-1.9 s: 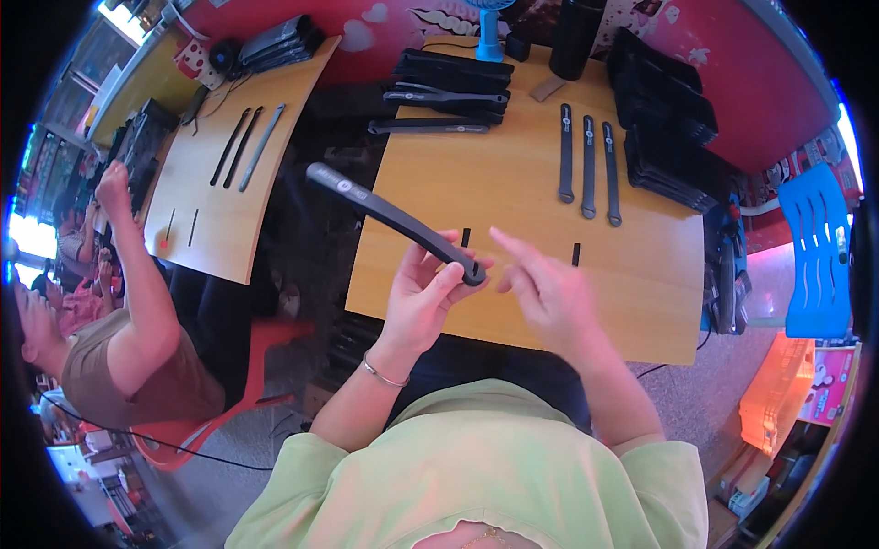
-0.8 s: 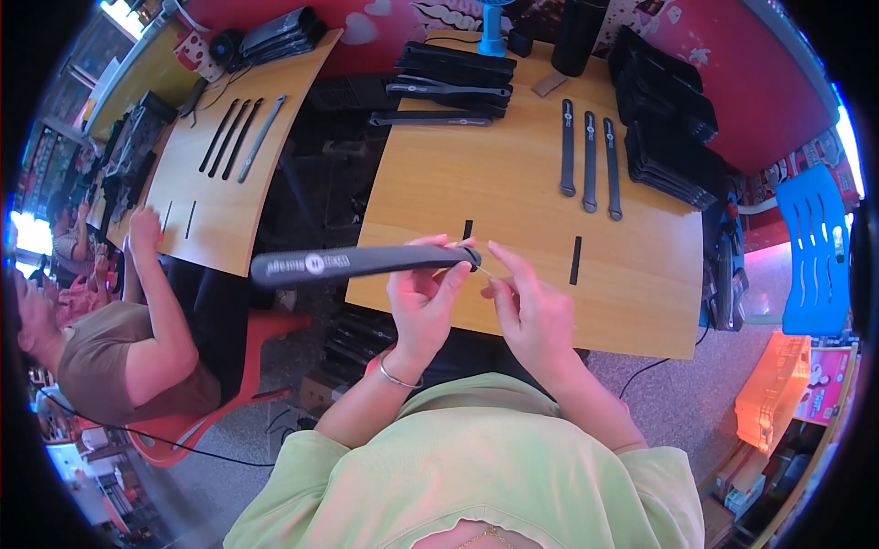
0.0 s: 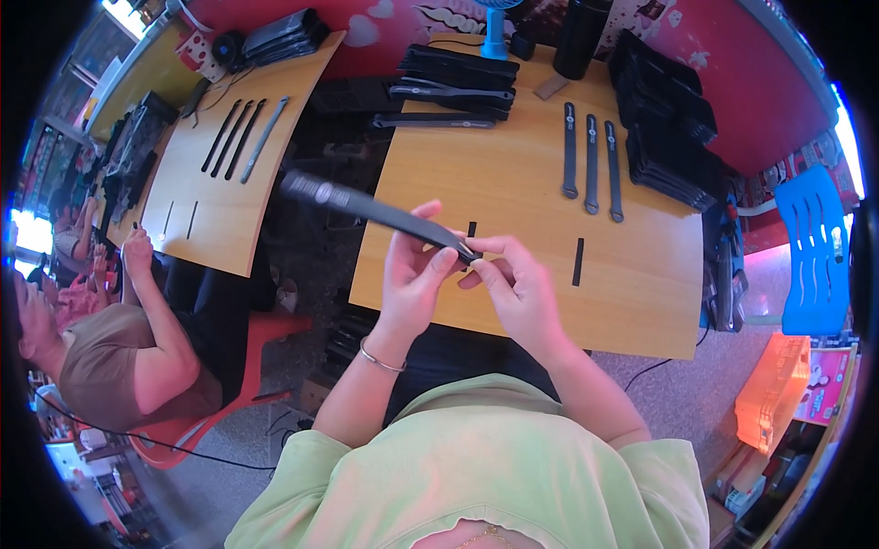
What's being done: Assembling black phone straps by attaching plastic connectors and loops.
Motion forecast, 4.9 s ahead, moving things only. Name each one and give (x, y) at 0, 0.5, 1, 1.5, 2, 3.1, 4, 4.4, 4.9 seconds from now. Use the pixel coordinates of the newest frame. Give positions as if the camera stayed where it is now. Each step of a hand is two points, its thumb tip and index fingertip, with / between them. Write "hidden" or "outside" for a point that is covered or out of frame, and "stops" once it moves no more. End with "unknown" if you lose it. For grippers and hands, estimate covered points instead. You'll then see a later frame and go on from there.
stack of black straps: (382, 214) (413, 167) (419, 174) (404, 180) (507, 241) (479, 251) (387, 225) (386, 225) (398, 215)
black strap with logo: hidden hidden hidden hidden hidden (572, 194) (523, 178) (537, 145) (546, 132)
thin wooden pick: (475, 262) (473, 250) (474, 248) (465, 254) (547, 156) hidden hidden hidden hidden
left hand: (455, 248)/(441, 211) (474, 253)/(466, 213) (471, 267)/(471, 230) (476, 261)/(470, 233) (487, 308)/(487, 305) (456, 290)/(466, 285) (382, 241)/(407, 229) (383, 242)/(408, 229) (395, 238)/(423, 222)
right hand: (481, 257)/(476, 230) (485, 256)/(477, 239) (502, 250)/(485, 235) (491, 261)/(483, 245) (570, 184)/(559, 155) (608, 169)/(605, 156) (521, 237)/(528, 205) (532, 193)/(540, 168) (546, 175)/(553, 150)

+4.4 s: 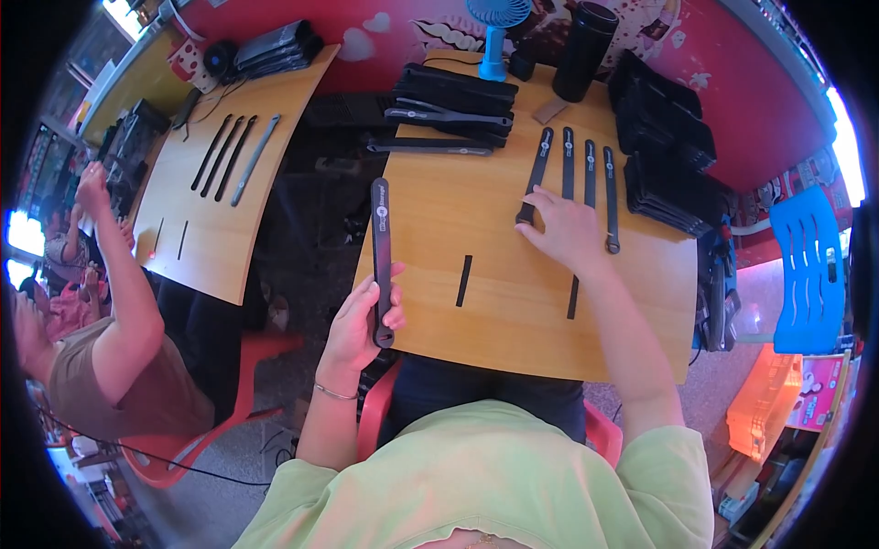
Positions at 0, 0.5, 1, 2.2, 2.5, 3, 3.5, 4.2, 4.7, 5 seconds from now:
stack of black straps: (382, 261) (394, 252) (392, 251) (367, 322) (382, 254) (427, 193) (452, 187) (501, 247) (427, 253) (454, 254)
thin wooden pick: hidden hidden (487, 300) (475, 297) (468, 298) (460, 281) (474, 274) hidden hidden hidden
left hand: (379, 279)/(404, 264) (391, 276)/(419, 258) (420, 268)/(426, 234) (457, 299)/(432, 278) (444, 281)/(430, 252) (462, 280)/(446, 246) (470, 281)/(463, 238) (476, 321)/(477, 311) (445, 282)/(452, 255) (463, 286)/(474, 277)
right hand: (529, 224)/(537, 199) (544, 207)/(552, 181) (495, 308)/(485, 276) (483, 301)/(481, 262) (476, 301)/(469, 274) (476, 288)/(466, 269) (484, 281)/(475, 261) (541, 245)/(532, 222) (495, 335)/(491, 290) (481, 316)/(480, 287)

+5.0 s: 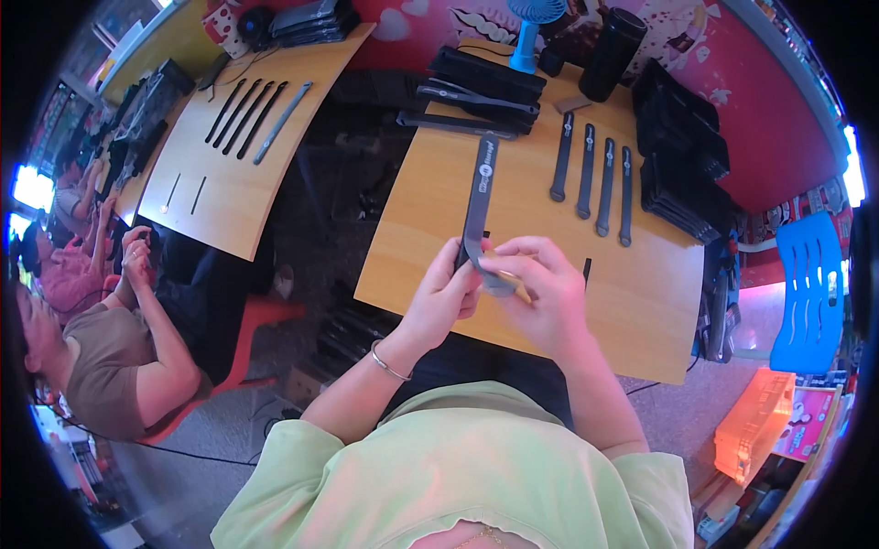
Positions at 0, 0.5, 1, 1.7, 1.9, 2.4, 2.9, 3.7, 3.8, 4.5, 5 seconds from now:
stack of black straps: (475, 220) (454, 266) (387, 221) (387, 219) (388, 222) (397, 221) (409, 211) (378, 256) (381, 282) (372, 282) (441, 179)
black strap with logo: (482, 192) (669, 181) (595, 112) (546, 134) (541, 134) (537, 142) stops
thin wooden pick: hidden hidden (628, 120) (542, 169) (538, 169) (527, 208) (506, 271) (496, 284) (489, 283) (475, 261) (478, 261)
left hand: (480, 253)/(491, 247) (425, 306)/(441, 305) (373, 251)/(407, 250) (374, 248)/(406, 247) (375, 248)/(406, 247) (389, 247)/(418, 240) (438, 236)/(451, 208) (477, 268)/(462, 238) (475, 271)/(459, 241) (464, 265)/(456, 238) (477, 264)/(469, 236)
right hand: (497, 281)/(500, 250) (731, 159)/(728, 150) (625, 115)/(629, 105) (550, 164)/(549, 158) (543, 167)/(544, 165) (536, 181)/(547, 166) (520, 281)/(507, 256) (507, 294)/(517, 250) (500, 292)/(511, 246) (481, 276)/(477, 248) (487, 274)/(485, 258)

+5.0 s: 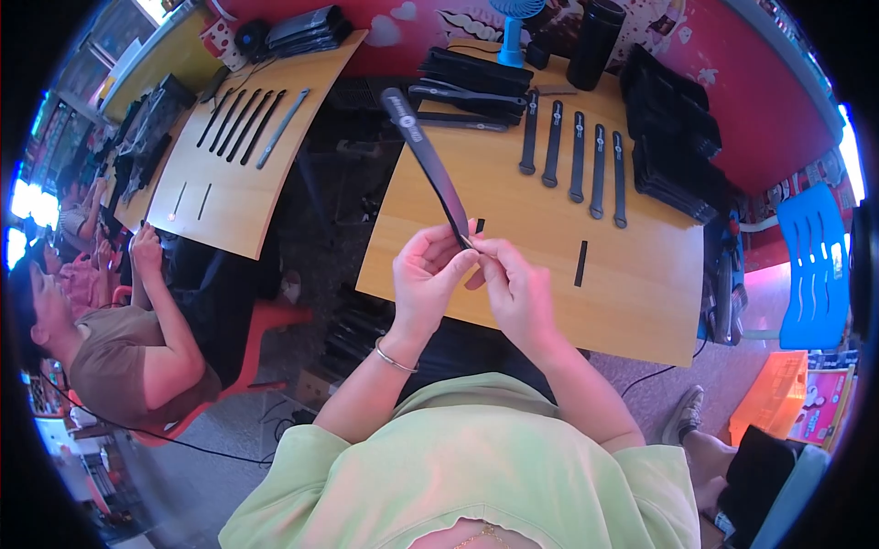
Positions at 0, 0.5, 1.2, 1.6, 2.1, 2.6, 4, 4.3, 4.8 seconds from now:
stack of black straps: (433, 167) (427, 165) (518, 231) (427, 218) (452, 221) (329, 257) (372, 197) (372, 202) (377, 215)
black strap with logo: hidden hidden hidden (424, 204) (454, 210) (586, 122) (426, 175) stops
thin wooden pick: (472, 244) (470, 244) (472, 256) (474, 264) (446, 275) hidden (464, 265) (474, 264) (485, 255)
left hand: (472, 247)/(463, 221) (478, 249)/(474, 222) (485, 301)/(465, 309) (462, 258)/(470, 235) (448, 261)/(462, 259) (331, 284)/(349, 291) (435, 240)/(432, 210) (450, 238)/(442, 209) (464, 237)/(451, 214)
right hand: (482, 257)/(478, 241) (484, 253)/(478, 237) (554, 205)/(547, 180) (506, 269)/(489, 249) (461, 272)/(447, 248) (588, 114)/(588, 106) (477, 274)/(468, 234) (487, 274)/(482, 240) (505, 271)/(492, 237)

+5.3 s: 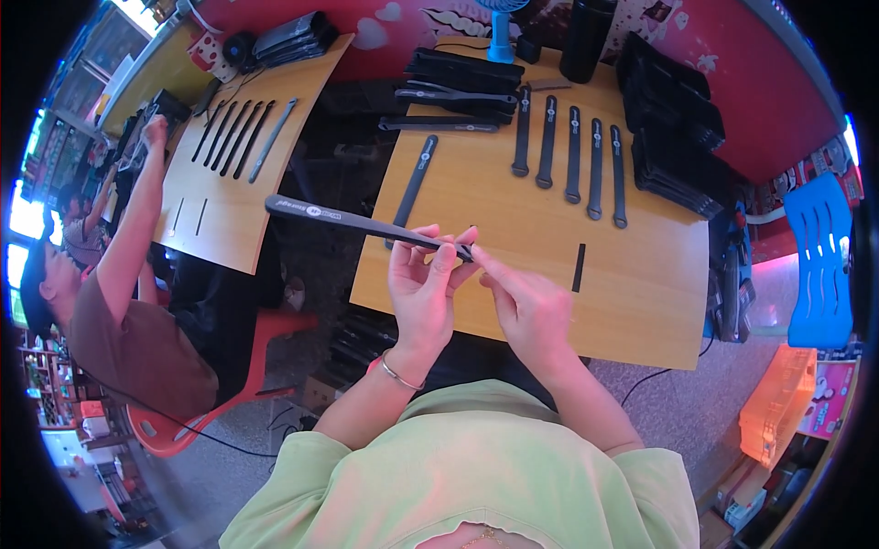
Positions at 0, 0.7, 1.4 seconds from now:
stack of black straps: (371, 226) (361, 240) (376, 258)
right hand: (501, 277)/(482, 247) (484, 273)/(478, 238) (474, 262)/(481, 255)

